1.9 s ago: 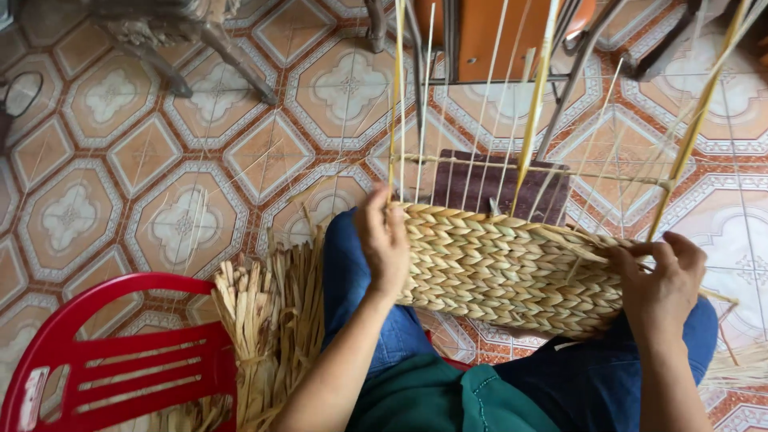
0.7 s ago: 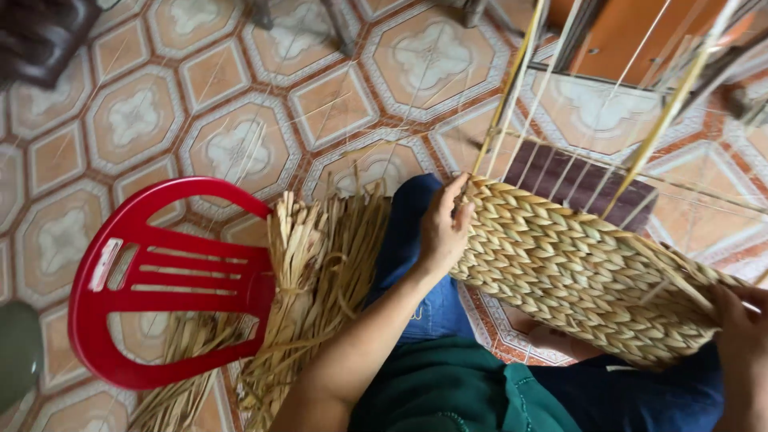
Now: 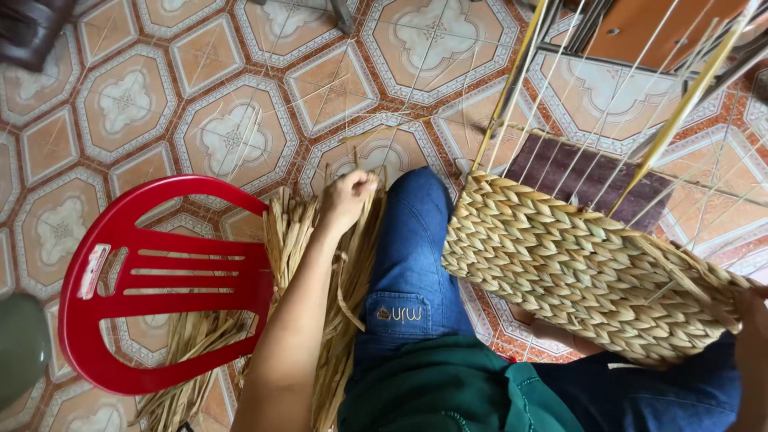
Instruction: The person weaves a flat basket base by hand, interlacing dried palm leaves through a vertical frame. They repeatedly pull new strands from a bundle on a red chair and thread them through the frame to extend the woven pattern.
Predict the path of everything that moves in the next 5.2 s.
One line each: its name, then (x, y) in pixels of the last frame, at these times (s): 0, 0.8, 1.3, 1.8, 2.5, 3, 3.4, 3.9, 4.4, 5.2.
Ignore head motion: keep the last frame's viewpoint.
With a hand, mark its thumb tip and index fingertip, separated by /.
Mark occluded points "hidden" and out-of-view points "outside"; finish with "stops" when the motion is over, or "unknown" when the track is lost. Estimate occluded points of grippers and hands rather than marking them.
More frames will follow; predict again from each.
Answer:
woven basket panel on yellow frame: (588, 250) (615, 263) (601, 256) (604, 253) (607, 253) (603, 254) (601, 255) stops
dried palm leaf strand: (358, 210) outside outside (762, 305) (710, 256) (760, 258) outside (717, 291) outside (739, 269)
left hand: (374, 184)/(371, 186) (644, 239)/(632, 234) (637, 240)/(639, 233) (630, 254)/(633, 249) (655, 257)/(653, 251) (649, 237)/(649, 240) (651, 246)/(653, 246) (646, 237)/(639, 230) (665, 244)/(648, 248) (655, 239)/(653, 243)
right hand: (739, 300)/(733, 303) outside (714, 279)/(719, 269) (644, 249)/(654, 233) (727, 256)/(730, 252) (717, 219)/(713, 216) (740, 279)/(737, 260) (715, 291)/(729, 290) (725, 273)/(730, 261) outside

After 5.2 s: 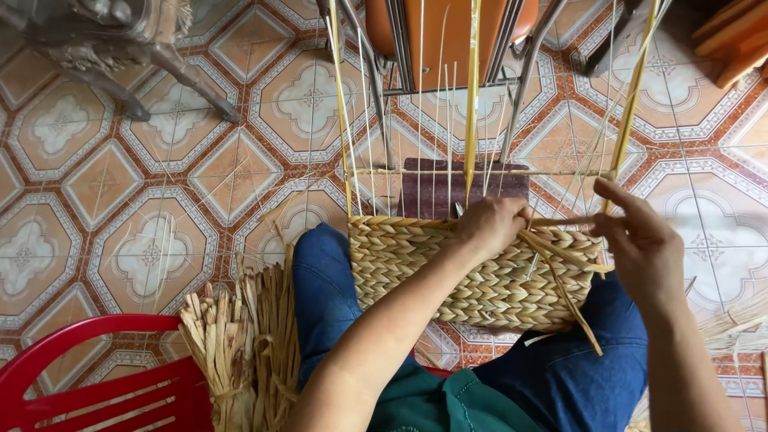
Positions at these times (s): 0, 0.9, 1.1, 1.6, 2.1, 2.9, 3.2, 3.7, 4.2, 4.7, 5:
dried palm leaf strand: (576, 222) (571, 239) (592, 216) (601, 200) (590, 223) (582, 233) (585, 236) (586, 241) (588, 242) (572, 238) (594, 210)
left hand: (521, 217)/(522, 220) (540, 219)/(538, 219) (552, 226)/(538, 232) (539, 227)/(543, 225) (536, 222)/(545, 227) (549, 220)/(537, 209) (552, 220)/(546, 214) (550, 223)/(545, 219) (553, 220)/(545, 215) (547, 213)/(543, 209) (561, 229)/(551, 229)
right hand: (599, 220)/(596, 188) (573, 250)/(580, 243) (582, 214)/(589, 205) (580, 200)/(578, 194) (580, 218)/(562, 215) (584, 242)/(595, 230) (591, 248)/(593, 233) (717, 114)/(703, 128) (767, 251)/outside (583, 258)/(592, 251) (615, 219)/(619, 208)

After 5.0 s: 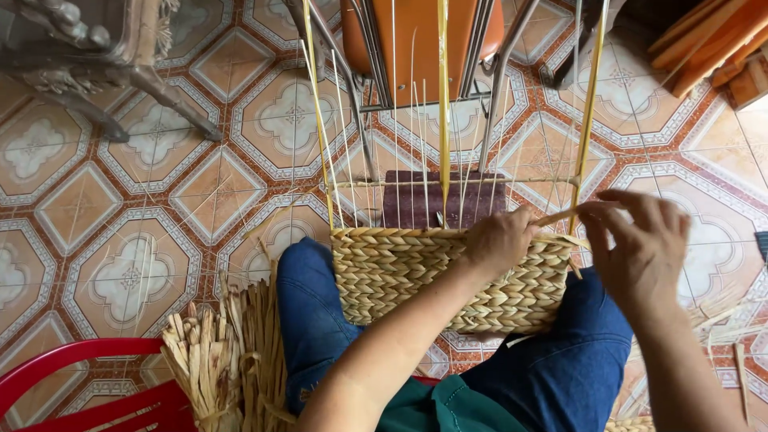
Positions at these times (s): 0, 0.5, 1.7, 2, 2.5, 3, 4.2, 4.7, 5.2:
dried palm leaf strand: (570, 212) (597, 195) (571, 243) (666, 212) (665, 209) (571, 239) (530, 300) (609, 156) (608, 230)
left hand: (541, 232)/(532, 232) (535, 225)/(537, 221) (548, 241)/(542, 208) (546, 230)/(538, 234) (543, 226)/(542, 218) (559, 227)/(563, 225) (573, 256)/(563, 249) (559, 223)/(551, 225) (559, 227)/(558, 225)
right hand: (588, 221)/(590, 209) (623, 201)/(611, 208) (580, 253)/(582, 242) (595, 228)/(598, 224) (625, 214)/(614, 223) (582, 243)/(590, 230) (578, 214)/(588, 215) (586, 202)/(589, 178) (654, 217)/(641, 215)

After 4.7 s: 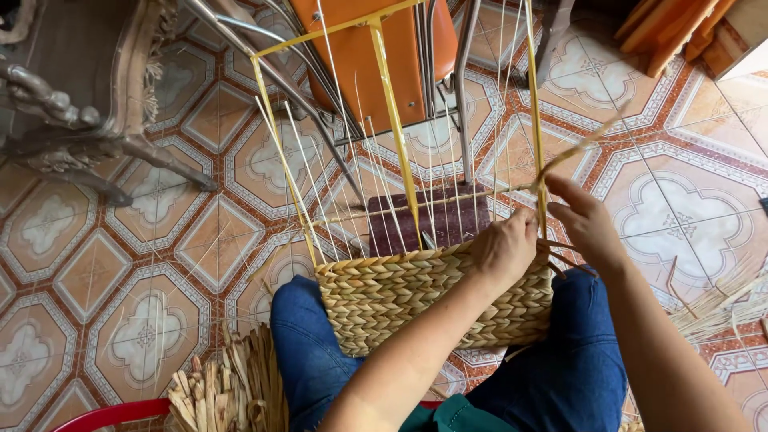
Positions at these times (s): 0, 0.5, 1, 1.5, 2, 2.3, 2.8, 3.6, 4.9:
dried palm leaf strand: (570, 150) (586, 221) (580, 236) (641, 223) hidden hidden hidden hidden hidden
left hand: (534, 221)/(528, 224) (535, 225)/(535, 224) (546, 229)/(543, 226) (537, 237)/(546, 225) (540, 222)/(535, 215) (540, 231)/(524, 232) (531, 242)/(520, 228) (518, 238)/(521, 229) (513, 277)/(497, 246)
right hand: (556, 198)/(555, 174) (631, 201)/(618, 201) (586, 237)/(596, 221) (552, 227)/(551, 218) (560, 239)/(550, 223) (549, 238)/(538, 232) (546, 239)/(538, 218) (542, 226)/(543, 216) (562, 208)/(555, 205)

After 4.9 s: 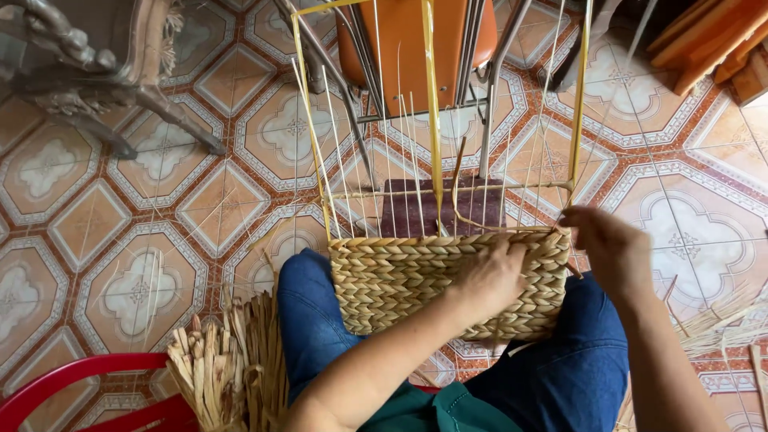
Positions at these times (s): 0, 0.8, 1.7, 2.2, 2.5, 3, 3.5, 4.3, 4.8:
dried palm leaf strand: hidden hidden hidden (259, 364) (263, 329) (397, 269) (415, 248) (404, 255) (410, 257)
left hand: (530, 274)/(516, 242) (547, 227)/(542, 221) (311, 276)/(311, 271) (261, 314)/(266, 317) (262, 290)/(267, 290) (376, 274)/(374, 262) (521, 259)/(524, 242) (539, 238)/(534, 234) (529, 245)/(524, 235)
right hand: (587, 211)/(580, 208) (552, 224)/(555, 218) (551, 224)/(557, 210) unknown

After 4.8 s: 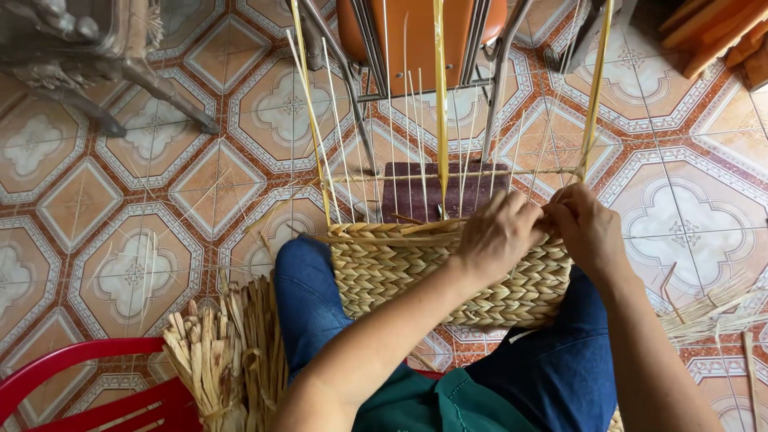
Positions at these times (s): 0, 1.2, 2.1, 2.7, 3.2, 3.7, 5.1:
dried palm leaf strand: (414, 241) (410, 233) (407, 262) (406, 255) (403, 186) (398, 184) (400, 222)
left hand: (535, 229)/(530, 219) (512, 194)/(517, 176) (503, 216)/(504, 211) (520, 257)/(515, 215) (514, 220)/(494, 216) (513, 211)/(519, 201) (496, 209)/(495, 196)
right hand: (552, 206)/(557, 205) (534, 215)/(537, 204) (532, 211)/(532, 204) (541, 198)/(539, 188) (513, 213)/(515, 205) (516, 208)/(514, 202) (510, 206)/(513, 202)

